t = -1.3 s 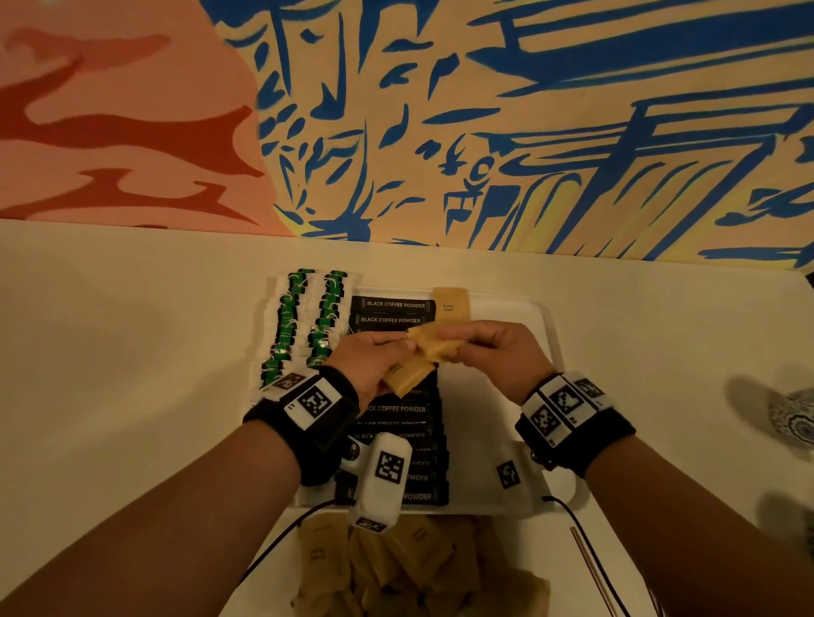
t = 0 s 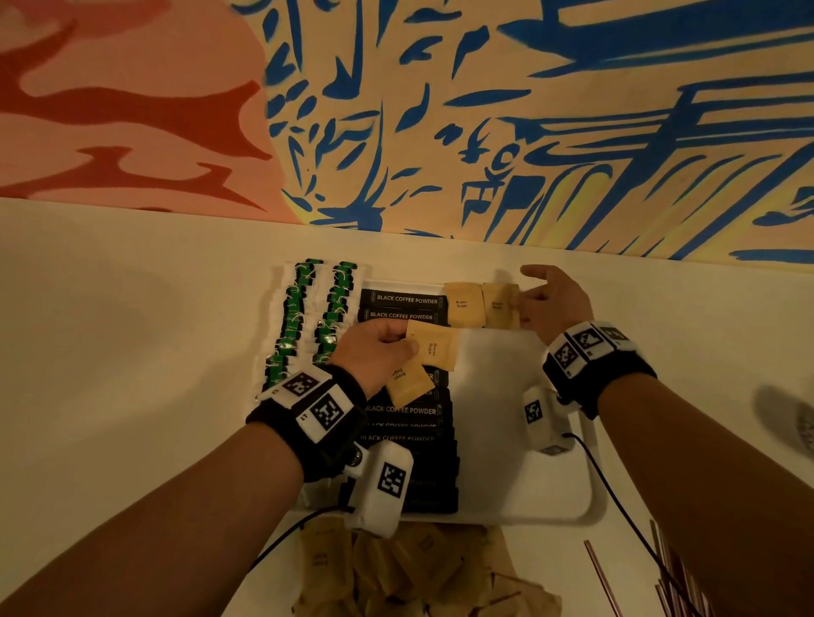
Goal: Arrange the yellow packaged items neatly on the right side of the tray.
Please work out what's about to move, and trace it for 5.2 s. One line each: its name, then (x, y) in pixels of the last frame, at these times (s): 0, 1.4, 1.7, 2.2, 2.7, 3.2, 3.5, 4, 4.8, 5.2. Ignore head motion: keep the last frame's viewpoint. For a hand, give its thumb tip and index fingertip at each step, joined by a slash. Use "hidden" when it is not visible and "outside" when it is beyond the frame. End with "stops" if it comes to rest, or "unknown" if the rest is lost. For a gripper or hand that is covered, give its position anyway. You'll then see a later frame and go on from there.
yellow sugar packet: (432, 345) (476, 329) (479, 328) (469, 326) stops
yellow sugar packet: (408, 383) (411, 382) (418, 373) (425, 363) (435, 368) (453, 360) (515, 331) (506, 334) (506, 345) (506, 345)
left hand: (416, 344)/(423, 328) (409, 358)/(422, 346) (402, 366)/(414, 335) (403, 351)/(413, 326) (414, 353)/(420, 329) (435, 363)/(441, 347) (424, 363)/(429, 347) (425, 366)/(430, 351) (346, 598)/(356, 538) outside/(375, 530)
right hand: (512, 298)/(522, 270) (489, 325)/(490, 327) (491, 319)/(492, 311) (478, 314)/(486, 319) (448, 337)/(437, 337) (467, 354)/(461, 349) (524, 320)/(521, 319) (512, 312)/(523, 329) (507, 524)/(511, 498) (472, 589)/(489, 536)

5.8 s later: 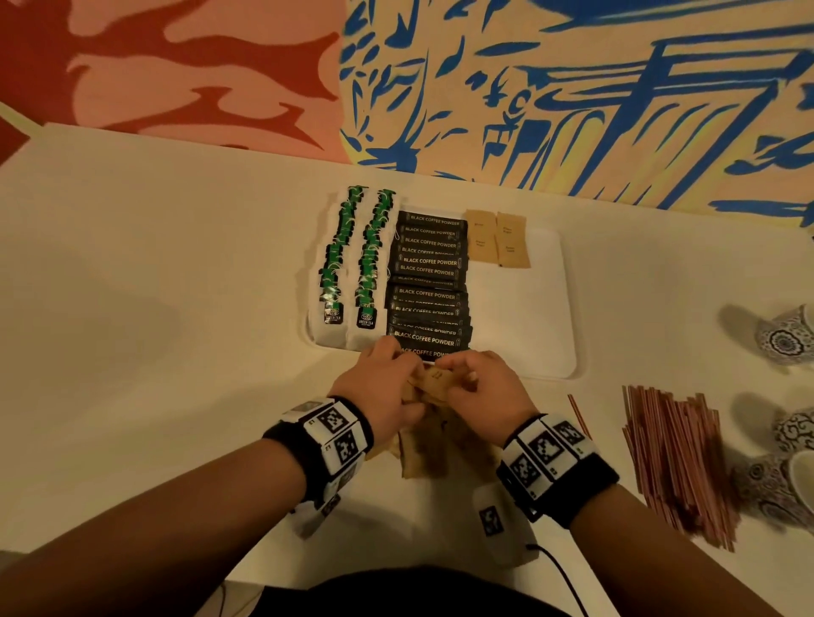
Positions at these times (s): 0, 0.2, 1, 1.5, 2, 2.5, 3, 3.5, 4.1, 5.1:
yellow sugar packet: hidden hidden hidden hidden (455, 349) (458, 343) (460, 323) (503, 282) (483, 254) (482, 236)
yellow sugar packet: hidden hidden hidden hidden hidden hidden (438, 305) (446, 294) (450, 273) (505, 263)
yellow sugar packet: hidden hidden hidden hidden (409, 328) (425, 315) (415, 302) (413, 277) (420, 260) (427, 263)
yellow sugar packet: hidden hidden hidden hidden (400, 376) (420, 368) (418, 351) (414, 321) (423, 302) (428, 304)
left hand: (425, 407)/(423, 371) (424, 408)/(430, 365) (416, 382)/(426, 358) (404, 370)/(421, 360) (413, 345)/(413, 336) (431, 342)/(436, 329) (433, 319)/(432, 312) (420, 289)/(418, 281) (431, 270)/(426, 262) (423, 274)/(425, 272)
right hand: (437, 385)/(436, 360) (444, 414)/(431, 370) (422, 396)/(424, 360) (426, 374)/(419, 356) (451, 350)/(448, 348) (454, 344)/(459, 326) (463, 331)/(460, 314) (510, 281)/(510, 274) (488, 249)/(497, 252) (514, 267)/(513, 266)

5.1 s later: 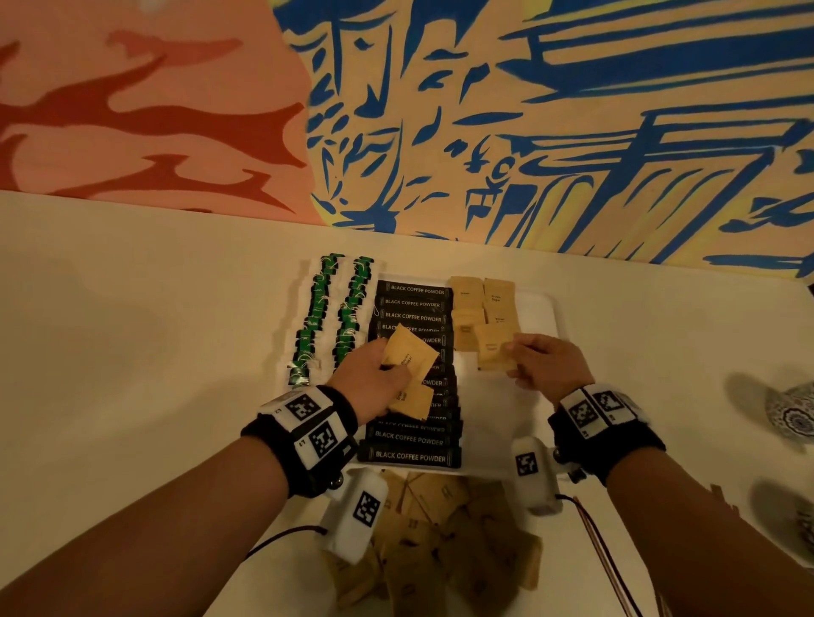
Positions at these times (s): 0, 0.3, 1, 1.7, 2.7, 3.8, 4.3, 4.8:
yellow sugar packet: (496, 346) (505, 332) (504, 336) (504, 326) stops
yellow sugar packet: (410, 352) (419, 355) (427, 359) (445, 371) (470, 351) stops
yellow sugar packet: (412, 399) (415, 400) (415, 399) (426, 408) (425, 378) (505, 353) stops
left hand: (406, 365)/(408, 361) (416, 364)/(405, 352) (418, 361)/(415, 354) (433, 371)/(436, 362) (409, 373)/(410, 350) (417, 383)/(422, 370) (407, 398)/(410, 384) (357, 574)/(347, 485)
right hand: (505, 345)/(504, 343) (512, 330)/(516, 334) (512, 330)/(517, 336) (454, 369)/(450, 370) (477, 343)/(491, 351) (516, 350)/(517, 355) (520, 353)/(526, 356) (500, 567)/(514, 500)

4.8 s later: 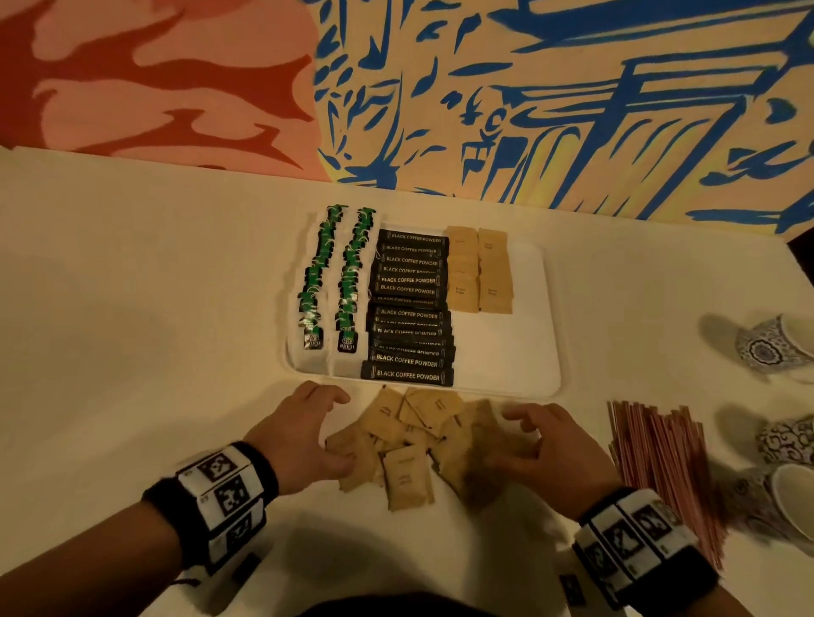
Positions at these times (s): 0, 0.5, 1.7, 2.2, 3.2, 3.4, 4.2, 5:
yellow sugar packet: hidden hidden (452, 378) (430, 360) (481, 314) (468, 307) (464, 301) (464, 301)
yellow sugar packet: hidden hidden hidden hidden (402, 368) (411, 364) (421, 346) (506, 318)
yellow sugar packet: hidden hidden (389, 381) (392, 356) (378, 350) (379, 351) (387, 340) (405, 349)
left hand: (361, 465)/(352, 398) (421, 480)/(384, 413) (389, 383)/(400, 355) (420, 368)/(414, 343) (398, 375)/(399, 343) (406, 366)/(401, 348) (415, 342)/(409, 335) (396, 353)/(398, 321)
right hand: (485, 459)/(500, 411) (437, 478)/(460, 421) (452, 397)/(445, 372) (435, 355)/(427, 345) (489, 313)/(489, 310) (474, 306)/(478, 303) (461, 301)/(459, 307) (522, 319)/(504, 308)

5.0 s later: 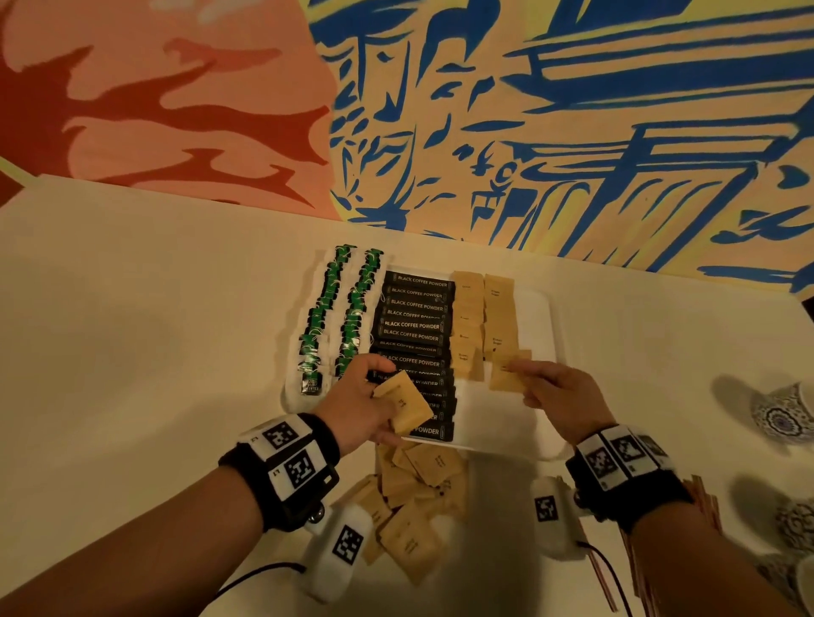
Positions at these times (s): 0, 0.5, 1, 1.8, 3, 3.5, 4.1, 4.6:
pile of yellow packets: (412, 501) (412, 501) (412, 501) (412, 501) (410, 499) (399, 490) (396, 487) (412, 490)
yellow sugar packet: (510, 371) (503, 345) (503, 362) stops
yellow sugar packet: (404, 402) (413, 403) (417, 400) (435, 408) (469, 378) stops
yellow sugar packet: hidden hidden hidden hidden hidden hidden (335, 503) (317, 444)
left hand: (395, 405)/(398, 371) (406, 409)/(406, 367) (403, 404)/(411, 384) (419, 402)/(416, 382) (408, 536)/(381, 460) (393, 518)/(374, 469) (340, 482)/(345, 469) (322, 427)/(334, 421)
right hand: (527, 375)/(508, 362) (523, 341)/(519, 334) (506, 352)/(515, 356) (447, 412)/(433, 399) (442, 462)/(439, 445) (410, 465)/(422, 433) (418, 463)/(421, 434) (388, 441)/(385, 426)

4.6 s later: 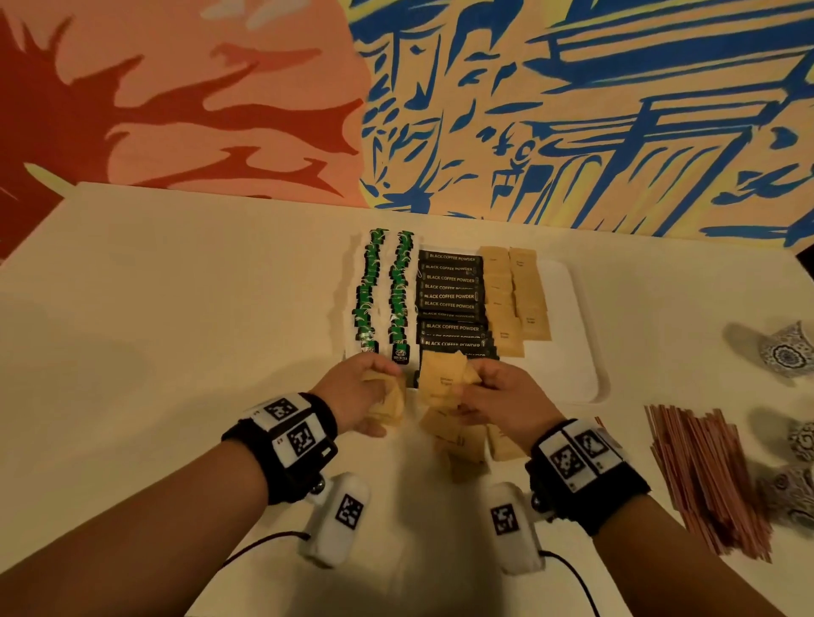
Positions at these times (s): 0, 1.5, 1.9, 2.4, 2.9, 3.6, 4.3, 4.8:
yellow sugar packet: hidden (484, 389) (546, 330) (537, 338) hidden hidden (546, 327) (546, 327)
yellow sugar packet: (443, 378) (453, 339) (449, 332) (456, 334) (475, 337) (478, 342) (472, 355) (517, 349)
yellow sugar packet: (387, 398) (447, 379) (451, 372) (456, 373) (471, 376) (472, 385) (469, 394) (458, 366)
left hand: (388, 384)/(400, 377) (459, 347)/(457, 349) (453, 339)/(452, 344) (453, 345)/(458, 347) (471, 346)/(478, 348) (476, 361)/(476, 358) (475, 368)/(484, 364) (453, 347)/(462, 337)
right hand: (451, 390)/(447, 378) (489, 384)/(472, 358) (553, 330)/(550, 337) (541, 337)/(544, 341) (513, 315)/(507, 313) (485, 352)/(476, 340) (481, 359)/(470, 331) (526, 350)/(522, 352)

